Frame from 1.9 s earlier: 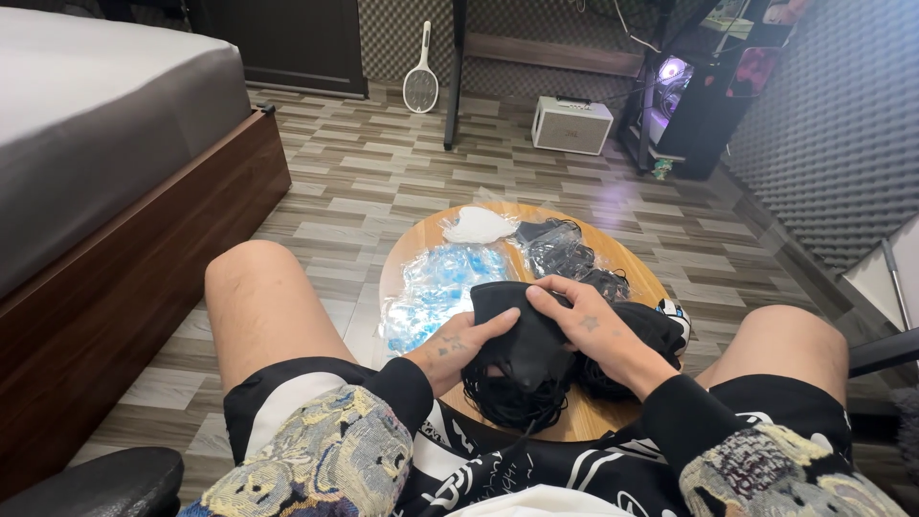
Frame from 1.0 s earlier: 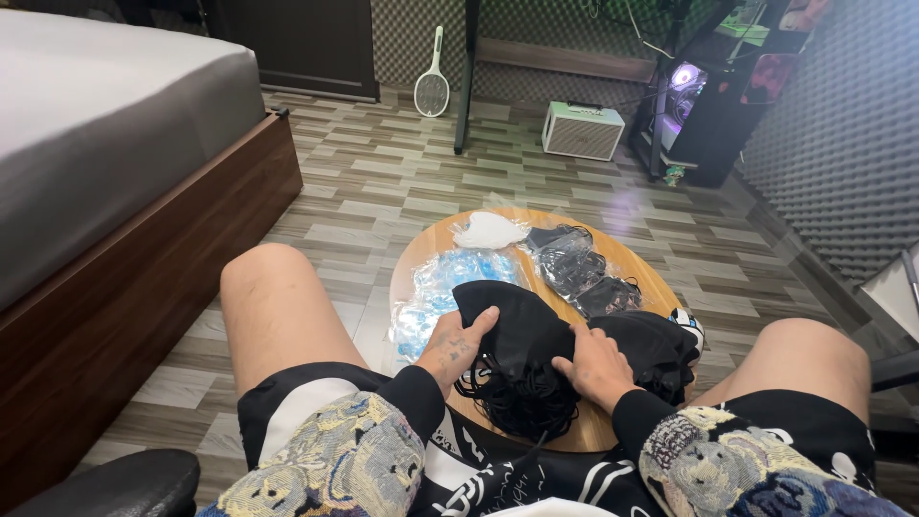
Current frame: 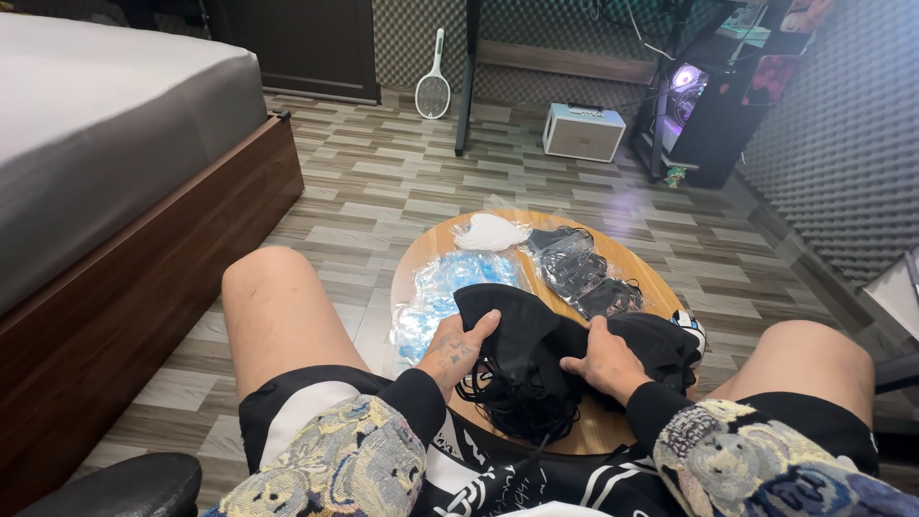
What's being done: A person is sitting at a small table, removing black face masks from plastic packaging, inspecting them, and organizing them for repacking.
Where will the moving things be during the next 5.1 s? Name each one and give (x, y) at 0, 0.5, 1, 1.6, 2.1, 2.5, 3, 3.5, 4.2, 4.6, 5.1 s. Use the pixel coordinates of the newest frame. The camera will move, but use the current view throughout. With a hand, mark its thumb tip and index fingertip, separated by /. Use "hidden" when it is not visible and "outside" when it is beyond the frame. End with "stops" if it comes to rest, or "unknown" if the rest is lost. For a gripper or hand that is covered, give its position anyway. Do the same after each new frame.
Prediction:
stack of black face masks: (511, 330) (499, 320) (485, 301) (525, 335) (529, 333) (534, 337) (531, 334) (513, 320) (511, 320) (507, 316) (478, 296)
black face mask: (577, 345) (577, 321) (546, 320) hidden hidden hidden hidden hidden hidden hidden hidden
black face mask: hidden hidden hidden hidden hidden hidden hidden (645, 344) (579, 345) (574, 326) (591, 327)
left hand: (501, 305)/(492, 322) (485, 299)/(478, 318) (507, 295)/(496, 315) (517, 254)/(530, 297) (505, 276)/(506, 290) (494, 280)/(508, 281) (541, 305)/(546, 322) (512, 299)/(500, 315) (498, 303)/(493, 320) (500, 302)/(495, 320) (471, 286)/(465, 302)
right hand: (562, 362)/(590, 335) (599, 309)/(595, 297) (561, 296)/(556, 302) (541, 309)/(551, 294) (546, 292)/(540, 292) (548, 301)/(530, 307) (541, 288)/(531, 292) (552, 351)/(563, 339) (573, 345)/(581, 336) (588, 332)/(594, 324) (627, 318)/(620, 310)

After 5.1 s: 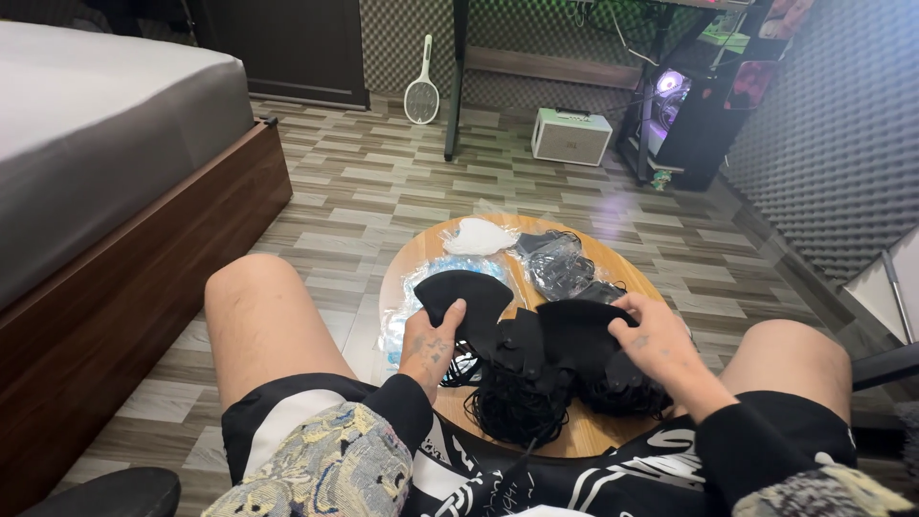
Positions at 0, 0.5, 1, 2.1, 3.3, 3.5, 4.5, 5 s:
stack of black face masks: (468, 304) (491, 315) (509, 331) (515, 338) (501, 324) (500, 323) (488, 315) (473, 301)
black face mask: (582, 333) (517, 326) hidden hidden hidden hidden hidden hidden
black face mask: hidden hidden hidden hidden (631, 345) (631, 345) (573, 301) (539, 354)
left hand: (461, 295)/(456, 311) (509, 306)/(504, 311) (502, 292)/(502, 303) (475, 281)/(485, 288) (495, 306)/(482, 316) (492, 305)/(479, 314) (486, 302)/(474, 311) (473, 301)/(456, 315)
right hand: (617, 323)/(610, 315) (542, 312)/(551, 307) (532, 308)/(551, 293) (531, 311)/(515, 304) (556, 363)/(564, 342) (556, 363)/(570, 335) (613, 307)/(601, 306) (571, 323)/(562, 344)

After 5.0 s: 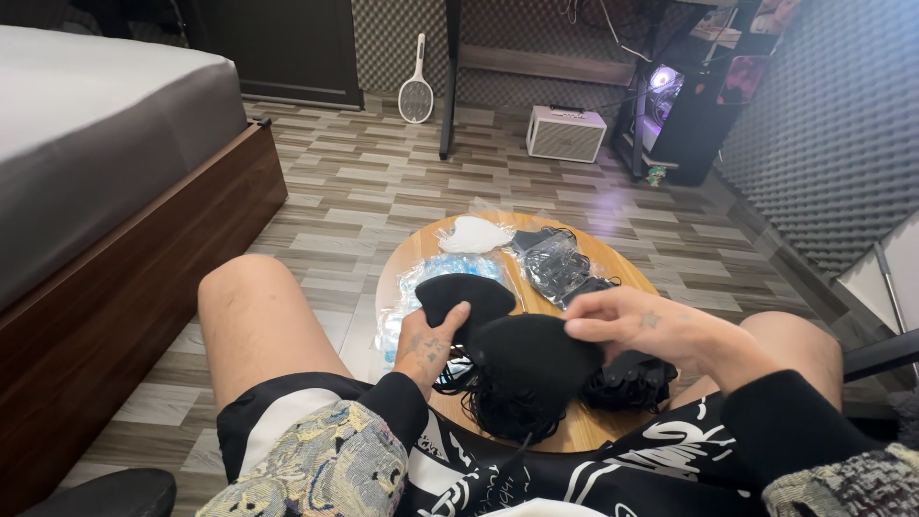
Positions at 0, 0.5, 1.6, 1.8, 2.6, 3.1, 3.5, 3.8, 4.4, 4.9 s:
stack of black face masks: (468, 302) (499, 326) (518, 332) (518, 335) (514, 340) (491, 326) (501, 332) (503, 331) (495, 329) (474, 317)
black face mask: (534, 353) (510, 323) hidden hidden hidden hidden hidden hidden hidden hidden
black face mask: hidden hidden hidden hidden hidden (629, 346) (629, 346) (628, 346) (565, 338) (569, 336)
left hand: (467, 301)/(451, 315) (499, 305)/(494, 316) (479, 283)/(491, 279) (474, 281)/(489, 283) (520, 321)/(521, 338) (487, 307)/(473, 315) (494, 312)/(481, 319) (490, 314)/(479, 322) (487, 314)/(477, 322) (466, 307)/(452, 319)
right hand: (565, 322)/(556, 343) (539, 304)/(546, 302) (542, 300)/(526, 298) (538, 303)/(519, 300) (536, 289)/(518, 298) (553, 351)/(559, 340) (545, 362)/(569, 335) (562, 360)/(573, 345) (585, 342)/(587, 339) (605, 329)/(603, 320)

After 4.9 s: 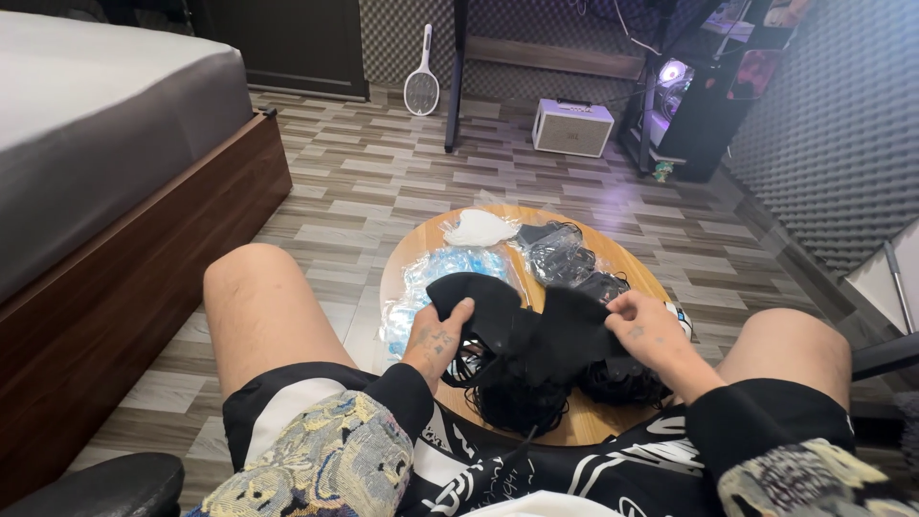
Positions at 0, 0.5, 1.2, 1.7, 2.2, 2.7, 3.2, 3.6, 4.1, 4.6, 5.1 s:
stack of black face masks: (480, 307) (506, 324) (515, 332) (532, 324) (527, 332) (527, 327) (505, 314) (490, 307) (494, 310) (488, 308) (505, 316)
black face mask: (574, 327) (519, 324) hidden hidden hidden hidden hidden hidden hidden hidden hidden
black face mask: hidden hidden hidden hidden hidden hidden hidden (636, 338) (561, 340) (572, 320) (516, 313)
left hand: (471, 297)/(457, 308) (510, 307)/(504, 310) (520, 288)/(511, 296) (477, 266)/(489, 263) (488, 279)/(502, 282) (488, 276)/(504, 276) (508, 305)/(497, 321) (488, 297)/(482, 313) (490, 300)/(484, 314) (487, 298)/(480, 314) (501, 299)/(496, 316)
right hand: (611, 321)/(608, 312) (546, 298)/(540, 292) (535, 299)/(533, 298) (550, 291)/(536, 291) (536, 300)/(517, 312) (537, 295)/(522, 303) (567, 268)/(536, 295) (551, 353)/(572, 334) (570, 339)/(577, 335) (601, 312)/(605, 308) (536, 298)/(531, 293)

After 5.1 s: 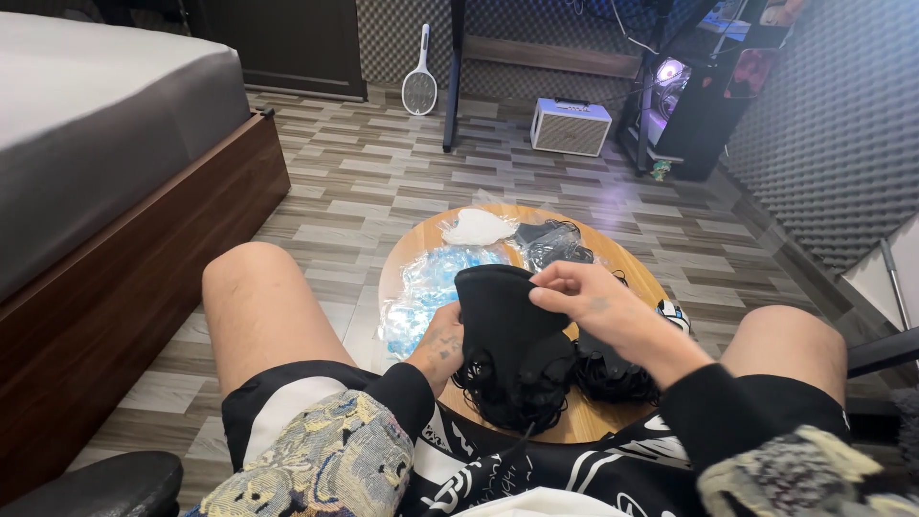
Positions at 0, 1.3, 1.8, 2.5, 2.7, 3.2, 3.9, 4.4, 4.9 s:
stack of black face masks: (503, 313) (521, 316) (521, 323) (491, 303) (495, 304) (496, 306) (480, 303) (473, 295) (508, 315)
black face mask: hidden hidden hidden (633, 333) (633, 333) (628, 334) (550, 318) (586, 333) (519, 317)
left hand: (498, 297)/(493, 314) (484, 264)/(488, 263) (481, 273)/(493, 272) (487, 295)/(476, 312) (486, 298)/(475, 314) (492, 294)/(482, 308) (480, 297)/(467, 313) (475, 290)/(463, 306) (520, 307)/(513, 314)
right hand: (533, 295)/(528, 291) (541, 289)/(531, 292) (537, 298)/(520, 300) (556, 333)/(559, 329) (560, 347)/(568, 336) (559, 351)/(571, 344) (588, 322)/(590, 307) (616, 310)/(601, 315) (560, 310)/(563, 288)

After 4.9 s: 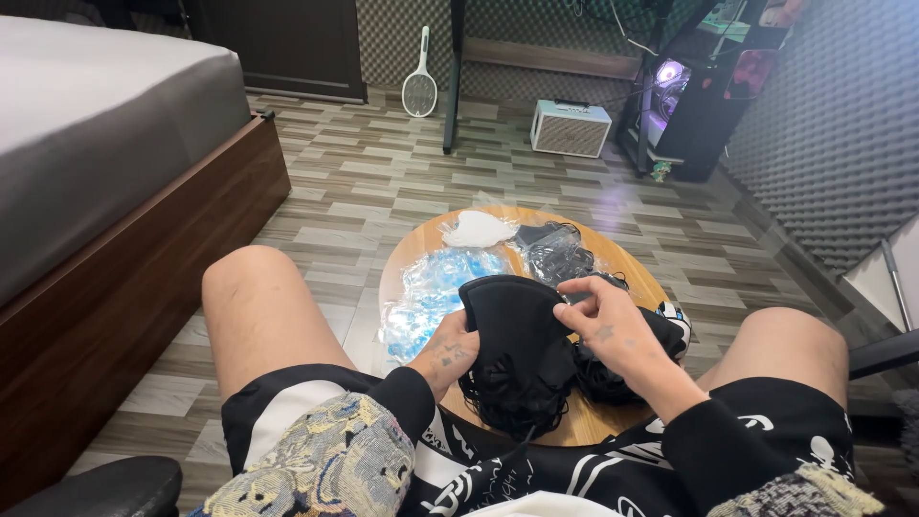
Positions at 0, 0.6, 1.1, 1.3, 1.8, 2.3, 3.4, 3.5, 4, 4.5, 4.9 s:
stack of black face masks: (507, 319) (521, 331) (518, 334) (526, 334) (527, 317) (581, 329) (588, 346) (588, 347) (589, 347) (587, 324) (599, 323)
clear plastic bag with blue print: hidden hidden hidden hidden (438, 309) (438, 309) (439, 322) (439, 323) (453, 312) (505, 251) (544, 266)
left hand: (519, 311)/(513, 317) (533, 302)/(526, 317) (484, 278)/(497, 280) (496, 275)/(501, 279) (510, 312)/(505, 301) (419, 342)/(385, 344) (421, 335)/(415, 345) (420, 324)/(405, 314) (440, 301)/(431, 302) (500, 265)/(488, 262) (505, 237)/(516, 243)
right hand: (559, 313)/(562, 291) (537, 302)/(537, 293) (545, 310)/(531, 309) (550, 301)/(540, 293) (522, 308)/(536, 311) (581, 308)/(596, 316) (582, 324)/(595, 335) (581, 324)/(594, 334) (584, 328)/(595, 338) (597, 296)/(580, 303) (598, 305)/(596, 311)

